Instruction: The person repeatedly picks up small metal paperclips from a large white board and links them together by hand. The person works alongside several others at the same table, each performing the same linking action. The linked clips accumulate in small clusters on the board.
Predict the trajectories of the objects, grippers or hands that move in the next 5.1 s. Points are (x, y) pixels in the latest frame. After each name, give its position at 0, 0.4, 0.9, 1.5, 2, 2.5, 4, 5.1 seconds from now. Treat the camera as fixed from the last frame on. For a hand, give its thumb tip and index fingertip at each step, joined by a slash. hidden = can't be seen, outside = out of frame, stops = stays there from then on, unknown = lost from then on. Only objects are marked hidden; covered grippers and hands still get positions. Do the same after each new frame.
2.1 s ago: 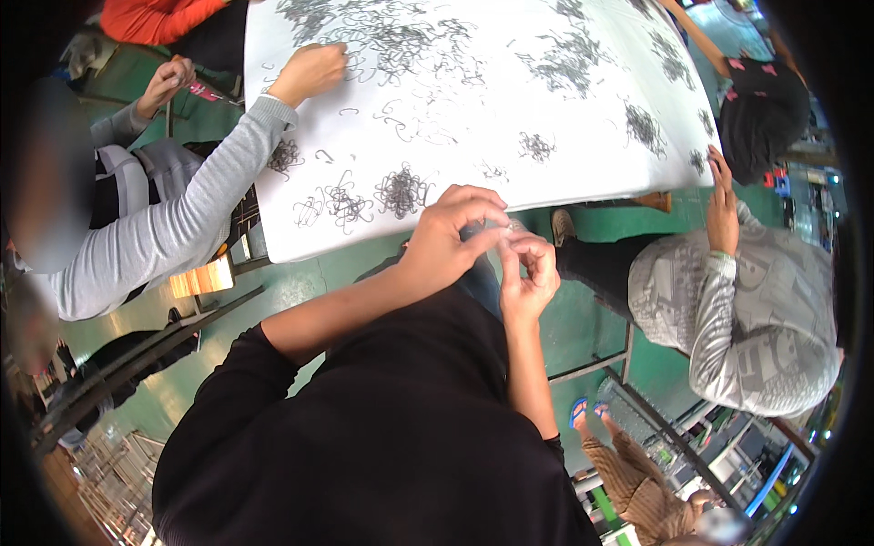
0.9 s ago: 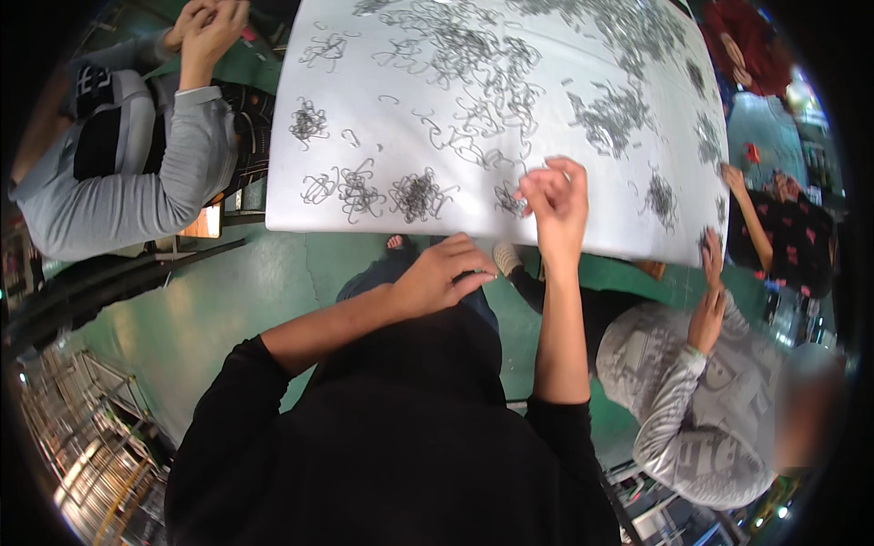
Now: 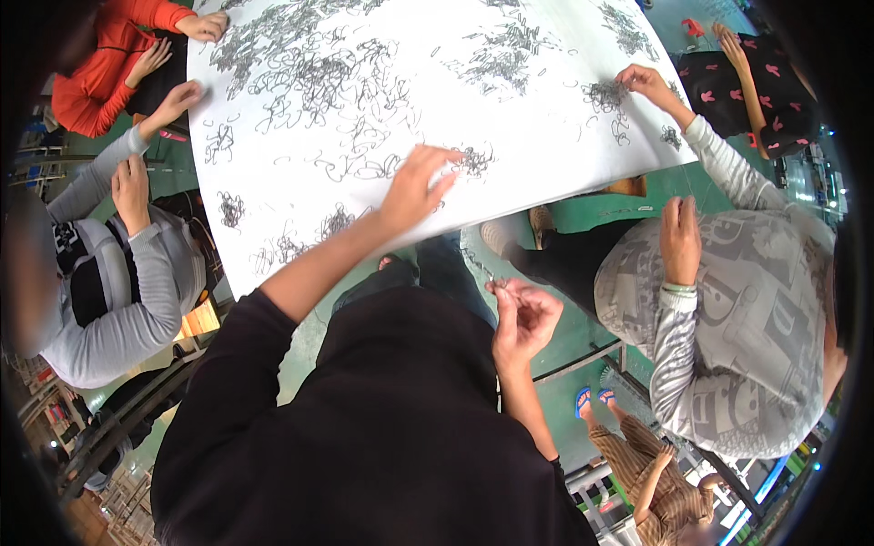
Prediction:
chain of linked metal clips: (477, 263) (496, 254) (463, 279) (433, 276) (430, 250) (435, 246) (452, 258) (496, 251)
small metal paperclip: hidden (459, 80) (471, 247) (439, 247) (427, 240) hidden hidden hidden
curved metal hook clip: hidden hidden hidden hidden hidden (377, 127) (423, 130) hidden
left hand: (455, 179)/(457, 161) (459, 94)/(455, 90) (468, 255)/(468, 248) (427, 261)/(430, 254) (414, 243)/(418, 232) (430, 252)/(428, 240) (446, 263)/(445, 256) (476, 128)/(476, 122)
right hand: (500, 290)/(524, 295) (508, 281)/(529, 282) (475, 279)/(496, 279) (439, 275)/(455, 275) (433, 259)/(446, 255) (380, 126)/(384, 123) (426, 137)/(434, 128) (522, 284)/(534, 291)

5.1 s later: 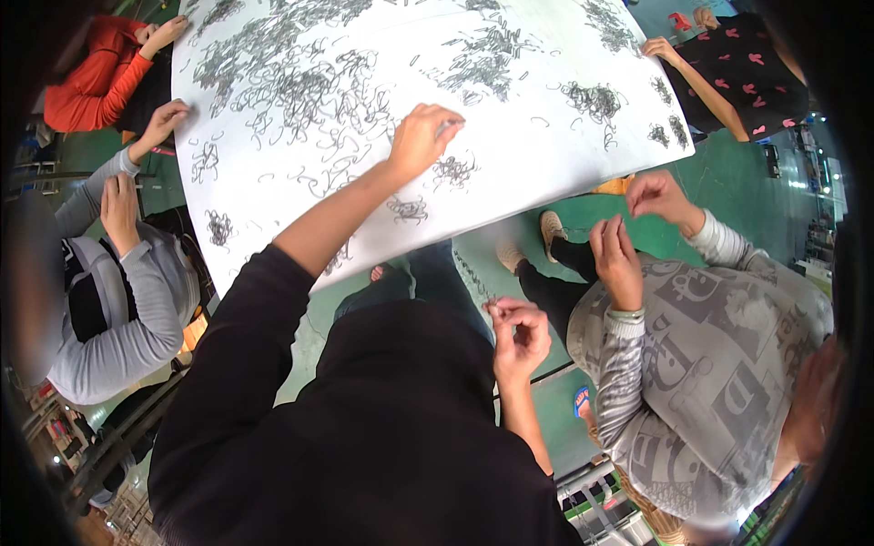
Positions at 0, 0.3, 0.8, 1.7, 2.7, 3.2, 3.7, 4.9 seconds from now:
chain of linked metal clips: (471, 277) (482, 267) (466, 272) (416, 295) (402, 288) (415, 294) (432, 279) (425, 293)
small metal paperclip: hidden (485, 80) (441, 122) (418, 287) hidden hidden hidden hidden
curved metal hook clip: hidden hidden hidden hidden (383, 158) (432, 280) (452, 297) hidden
left hand: (459, 141)/(460, 134) (478, 90)/(481, 87) (443, 125)/(434, 123) (408, 291)/(412, 282) (398, 291)/(397, 282) (405, 290)/(403, 266) (423, 228)/(423, 206) (417, 278)/(420, 270)
right hand: (494, 309)/(506, 317) (497, 295)/(509, 305) (477, 293)/(487, 303) (424, 295)/(433, 296) (388, 157)/(390, 149) (432, 292)/(450, 284) (453, 302)/(474, 312) (429, 292)/(445, 300)

